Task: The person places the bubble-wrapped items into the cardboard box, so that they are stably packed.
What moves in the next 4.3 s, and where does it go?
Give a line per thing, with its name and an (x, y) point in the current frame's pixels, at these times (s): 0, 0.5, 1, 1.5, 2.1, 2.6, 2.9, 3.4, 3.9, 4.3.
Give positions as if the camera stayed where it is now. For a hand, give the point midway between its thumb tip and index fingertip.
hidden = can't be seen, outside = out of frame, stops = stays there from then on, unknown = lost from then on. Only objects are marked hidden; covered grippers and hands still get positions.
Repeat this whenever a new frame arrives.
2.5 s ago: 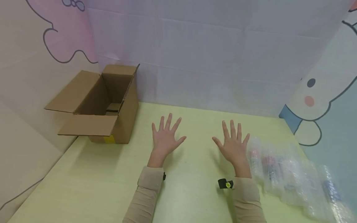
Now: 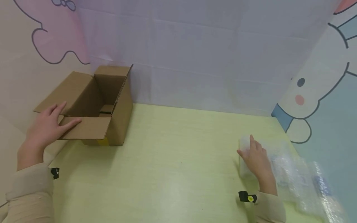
open cardboard box: (102, 107) (104, 108) (107, 108) (116, 109) (133, 112) (155, 115) (168, 119) (181, 123) (187, 125) (189, 125)
left hand: (71, 110) (73, 112) (83, 116) (93, 120) (111, 122) (133, 126) (146, 129) (160, 134) (168, 138) (173, 140)
right hand: (244, 143) (245, 150) (242, 151) (241, 151) (239, 152) (240, 151) stops

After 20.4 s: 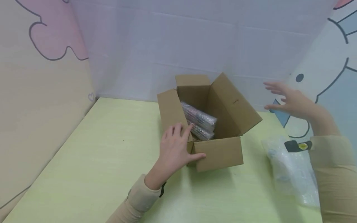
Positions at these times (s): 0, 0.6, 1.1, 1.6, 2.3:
right hand: (262, 95) (276, 132) (280, 149) (278, 154) (274, 152)

